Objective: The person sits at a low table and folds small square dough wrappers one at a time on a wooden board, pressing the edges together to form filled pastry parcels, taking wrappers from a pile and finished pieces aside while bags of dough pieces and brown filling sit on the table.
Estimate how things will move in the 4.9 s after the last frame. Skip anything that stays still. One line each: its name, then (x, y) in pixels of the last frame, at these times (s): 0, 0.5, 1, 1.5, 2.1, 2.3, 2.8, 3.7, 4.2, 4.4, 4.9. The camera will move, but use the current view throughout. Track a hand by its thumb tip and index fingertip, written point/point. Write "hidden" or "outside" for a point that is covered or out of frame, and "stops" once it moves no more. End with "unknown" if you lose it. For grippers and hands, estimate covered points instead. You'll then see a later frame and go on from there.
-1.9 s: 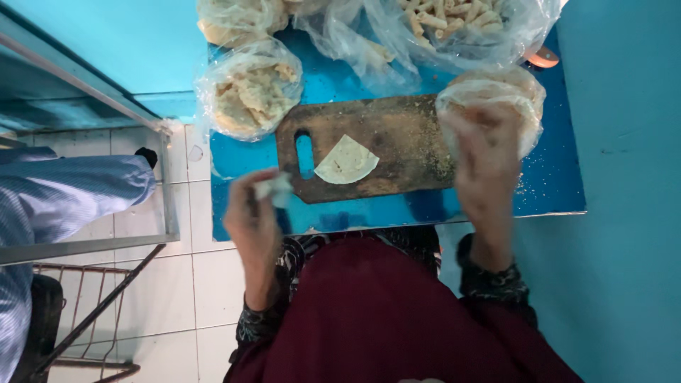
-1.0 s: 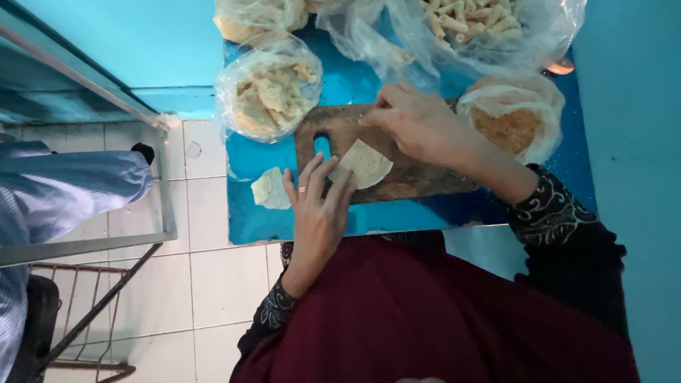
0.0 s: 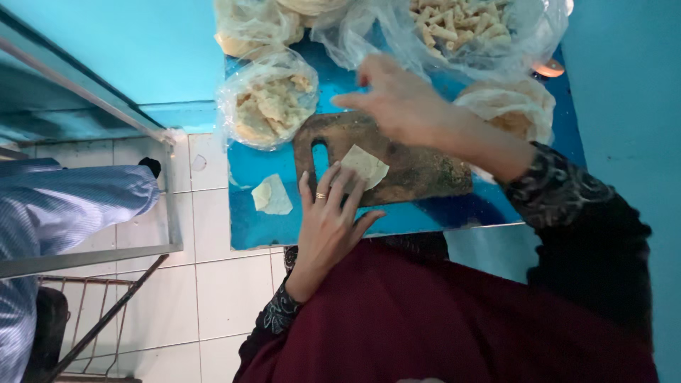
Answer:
left hand: (382, 212)/(360, 180) (387, 213)/(367, 178) (384, 209)/(365, 177) (378, 209)/(358, 184) (340, 191)/(328, 179) (325, 183)/(314, 175) (318, 183)/(310, 182) (332, 183)/(326, 183) (355, 181)/(349, 178) (353, 187)/(354, 175) (358, 189)/(354, 179)
right hand: (377, 111)/(341, 98) (327, 89)/(312, 81) (370, 110)/(351, 123) (379, 184)/(354, 153) (493, 133)/(510, 80) (474, 147)/(476, 93) (462, 166)/(467, 113) (357, 183)/(350, 155) (381, 169)/(397, 125) (379, 171)/(400, 124) (371, 179)/(379, 152)

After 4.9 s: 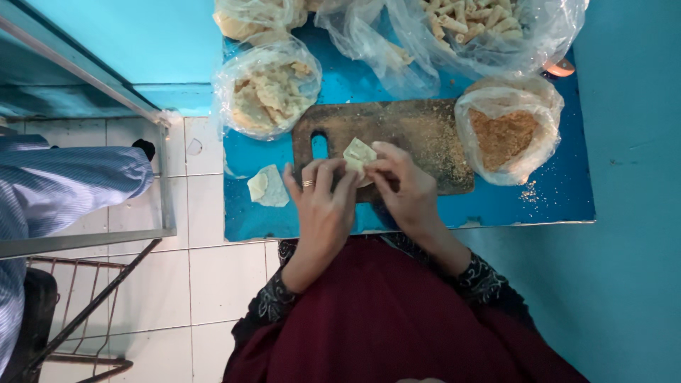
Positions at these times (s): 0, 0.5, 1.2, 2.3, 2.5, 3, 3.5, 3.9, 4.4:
quarter-circle dough wrapper: (359, 160) (358, 154) (361, 162) (356, 159) (354, 160) (357, 156) (359, 155) (355, 154) (357, 138)
left hand: (357, 182)/(353, 172) (349, 166)/(342, 163) (352, 175)/(352, 168) (345, 169)/(340, 161) (350, 174)/(346, 166) (347, 171)/(348, 165) (349, 165)/(347, 156) (319, 158)/(315, 136) (316, 164)/(315, 145)
right hand: (370, 172)/(380, 146) (367, 162)/(364, 136) (368, 165)/(364, 143) (360, 170)/(361, 158) (360, 164)/(361, 147) (361, 164)/(364, 152) (365, 159)/(365, 148) (359, 155)/(353, 134) (368, 150)/(357, 126)

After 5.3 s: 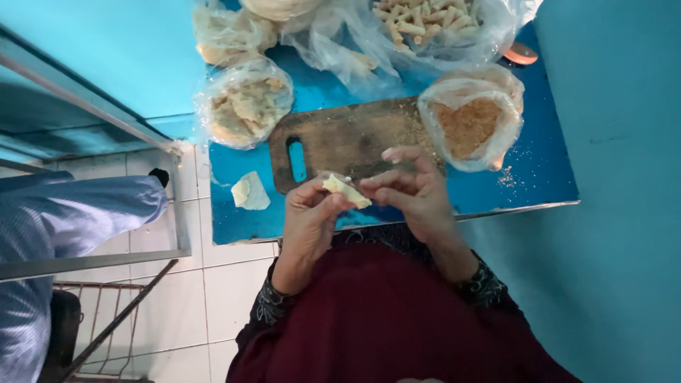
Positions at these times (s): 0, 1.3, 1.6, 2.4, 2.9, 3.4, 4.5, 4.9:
left hand: (340, 197)/(340, 186) (358, 198)/(347, 183) (362, 200)/(351, 185) (361, 195)/(357, 180) (363, 199)/(361, 186) (366, 199)/(363, 185) (343, 187)/(352, 174) (342, 189)/(346, 174)
right hand: (379, 193)/(389, 156) (378, 193)/(392, 158) (377, 196)/(391, 161) (383, 194)/(395, 150) (375, 195)/(388, 169) (379, 194)/(391, 166) (382, 197)/(402, 179) (374, 204)/(389, 185)

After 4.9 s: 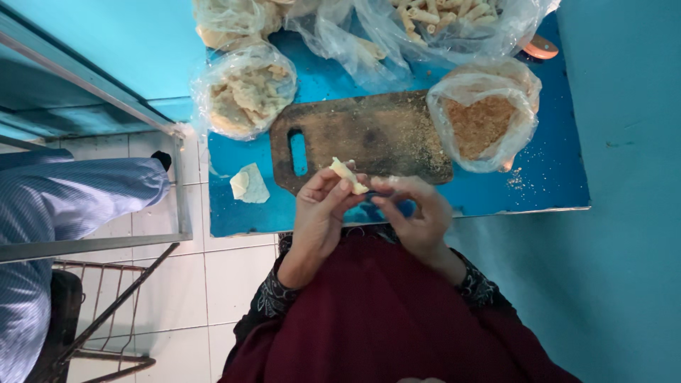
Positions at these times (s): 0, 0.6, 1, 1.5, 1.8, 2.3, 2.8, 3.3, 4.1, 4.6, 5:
quarter-circle dough wrapper: (349, 177) (354, 180) (346, 177) (352, 177) (350, 164) (366, 159) (389, 164) (412, 116) hidden hidden hidden
torn, creased dough wrapper: (249, 184) (249, 184) (249, 184) (249, 184) (249, 184) (249, 184) (249, 184) (249, 184) (321, 171) (360, 171) (328, 171)
left hand: (344, 181)/(349, 166) (363, 192)/(355, 177) (355, 188)/(347, 172) (364, 186)/(351, 168) (361, 170)/(349, 152) (371, 161)/(375, 149) (373, 165)/(385, 151) (367, 182)/(351, 144) (313, 163)/(312, 153) (331, 172)/(342, 150) (329, 182)/(330, 165)
right hand: (376, 199)/(392, 180) (372, 191)/(388, 188) (392, 165)/(403, 144) (373, 182)/(384, 150) (377, 169)/(386, 139) (390, 167)/(400, 141) (406, 170)/(414, 129) (423, 115)/(428, 95) (379, 153)/(368, 113) (393, 157)/(398, 118) (356, 174)/(353, 137)

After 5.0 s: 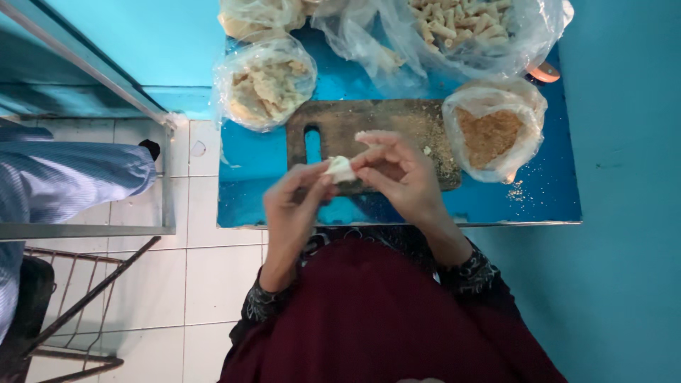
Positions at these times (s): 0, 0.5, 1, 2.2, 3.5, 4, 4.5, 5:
torn, creased dough wrapper: (339, 170) (270, 171) (267, 171) (318, 177) (365, 165) (362, 175) stops
left hand: (333, 182)/(335, 166) (280, 178)/(274, 154) (280, 174)/(269, 159) (280, 171)/(273, 155) (351, 161)/(365, 152) (350, 164)/(349, 139) (343, 174)/(342, 146) (346, 174)/(343, 153)
right hand: (360, 177)/(361, 140) (399, 156)/(397, 131) (437, 138)/(420, 119) (327, 162)/(320, 130) (383, 145)/(381, 151) (399, 155)/(404, 132) (372, 164)/(373, 130) (366, 153)/(357, 130)

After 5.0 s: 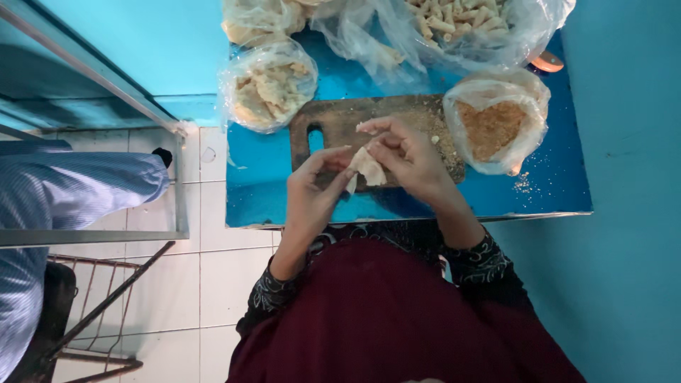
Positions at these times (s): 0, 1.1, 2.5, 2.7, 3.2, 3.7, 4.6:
torn, creased dough wrapper: (365, 168) (364, 157) (360, 150) (362, 151) (364, 156) stops
left hand: (352, 173)/(348, 152) (347, 163)/(344, 140) (359, 160)/(351, 151) (362, 159)/(350, 147) (278, 162)/(258, 151) (294, 167)/(273, 156) (293, 167)/(275, 158)
right hand: (370, 151)/(361, 128) (373, 150)/(373, 115) (374, 162)/(370, 144) (381, 169)/(375, 152) (471, 177)/(450, 155) (388, 96)/(364, 87) (408, 46)/(403, 16)

